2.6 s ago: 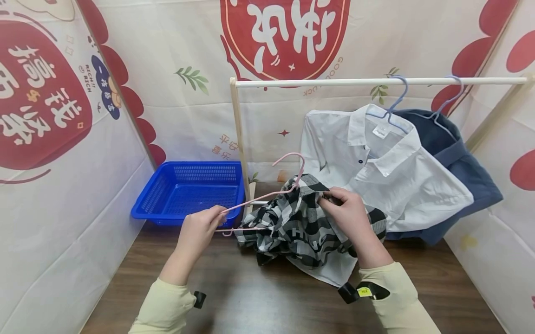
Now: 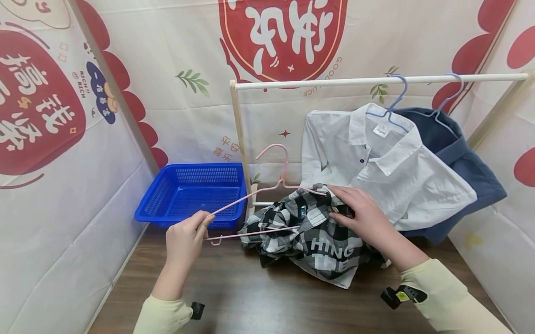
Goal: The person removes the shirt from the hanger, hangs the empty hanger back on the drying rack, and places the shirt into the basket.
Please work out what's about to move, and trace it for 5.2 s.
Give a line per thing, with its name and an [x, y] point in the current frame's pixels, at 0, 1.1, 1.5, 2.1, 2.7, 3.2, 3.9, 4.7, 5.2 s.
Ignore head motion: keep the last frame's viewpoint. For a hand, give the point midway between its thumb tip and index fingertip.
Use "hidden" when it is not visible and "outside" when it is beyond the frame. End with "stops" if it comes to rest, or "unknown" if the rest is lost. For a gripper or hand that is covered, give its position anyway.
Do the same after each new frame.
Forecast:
black and white plaid shirt: [311, 232] [317, 237] [316, 239] stops
pink hanger: [278, 204] [272, 203] [269, 203] [263, 200] [275, 201] [290, 208] [304, 204] [349, 162] [340, 144]
left hand: [221, 219] [212, 220] [208, 221] [203, 220] [213, 218] [226, 217] [238, 205] [232, 182] [244, 176]
right hand: [338, 200] [354, 206] [356, 209] [359, 215] [365, 201] [375, 214] [399, 218] [442, 207] [429, 192]

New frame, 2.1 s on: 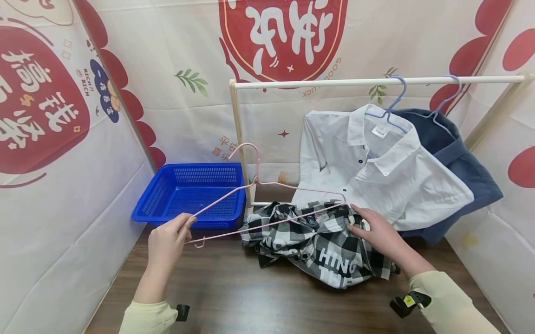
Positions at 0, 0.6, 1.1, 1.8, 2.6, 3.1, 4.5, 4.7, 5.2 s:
pink hanger: [262, 200] [275, 201] [290, 209] [304, 204] [350, 163] [340, 145] [291, 140] [287, 140] [284, 142]
left hand: [202, 221] [213, 219] [225, 218] [238, 206] [232, 183] [244, 177] [253, 183] [255, 184] [260, 186]
right hand: [358, 215] [364, 201] [374, 214] [398, 219] [441, 208] [428, 192] [364, 176] [362, 175] [359, 172]

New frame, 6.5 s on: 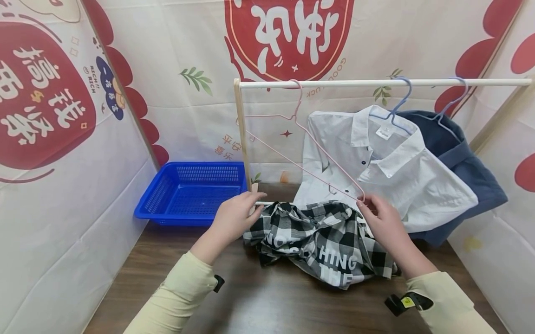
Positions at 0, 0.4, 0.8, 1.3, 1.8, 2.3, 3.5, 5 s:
left hand: [274, 201] [287, 216] [291, 228] [287, 235] [284, 233] [276, 226] [276, 206] [330, 238]
right hand: [366, 201] [371, 212] [366, 227] [362, 235] [361, 239] [357, 232] [354, 227] [363, 242]

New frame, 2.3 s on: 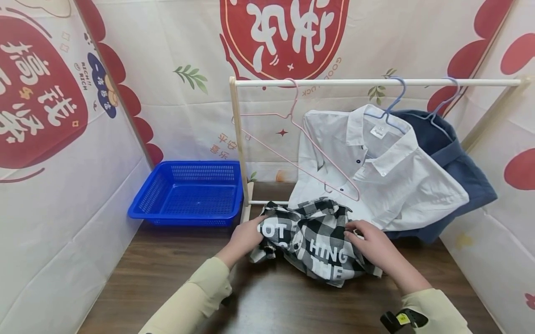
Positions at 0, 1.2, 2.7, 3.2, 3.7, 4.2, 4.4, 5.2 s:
black and white plaid shirt: [311, 241] [308, 238] [317, 238] [311, 235] [302, 232] [299, 230] [293, 228] [253, 204]
left hand: [272, 225] [271, 205] [325, 236] [313, 223] [301, 213] [289, 210] [281, 210] [253, 188]
right hand: [352, 230] [349, 225] [358, 240] [353, 234] [345, 225] [332, 218] [329, 218] [309, 210]

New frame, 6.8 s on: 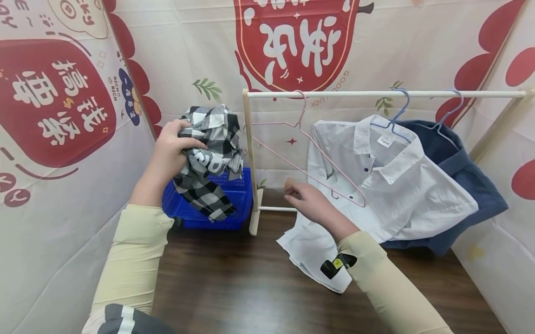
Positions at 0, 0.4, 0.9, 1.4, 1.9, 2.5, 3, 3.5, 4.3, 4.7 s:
black and white plaid shirt: [209, 160] [212, 151] [219, 178] [225, 190] stops
left hand: [200, 145] [205, 141] [216, 170] [226, 187] [233, 186] [238, 188] [242, 197] [244, 195] [268, 184] [288, 177]
right hand: [293, 195] [292, 194] [287, 200] [285, 206] [281, 209] [282, 212] [284, 212] [290, 210] [303, 208] [318, 203]

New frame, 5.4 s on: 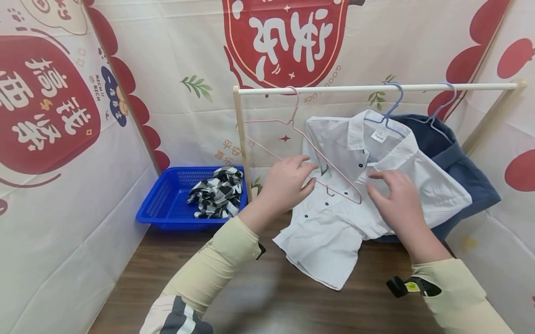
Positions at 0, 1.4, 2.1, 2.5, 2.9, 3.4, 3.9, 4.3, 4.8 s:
white collared shirt: [374, 186] [367, 188] [365, 183] [365, 189] [364, 199] [356, 209] [351, 218] [349, 222] [346, 225]
blue hanger: [385, 122] [383, 121] [383, 114] [386, 125] [385, 143] [377, 164] [371, 183] [368, 198] [364, 212]
left hand: [324, 172] [348, 184] [347, 182] [343, 185] [333, 198] [314, 209] [307, 214] [306, 217] [306, 220]
right hand: [378, 180] [450, 176] [448, 176] [454, 188] [454, 202] [449, 216] [446, 229] [448, 237] [448, 246]

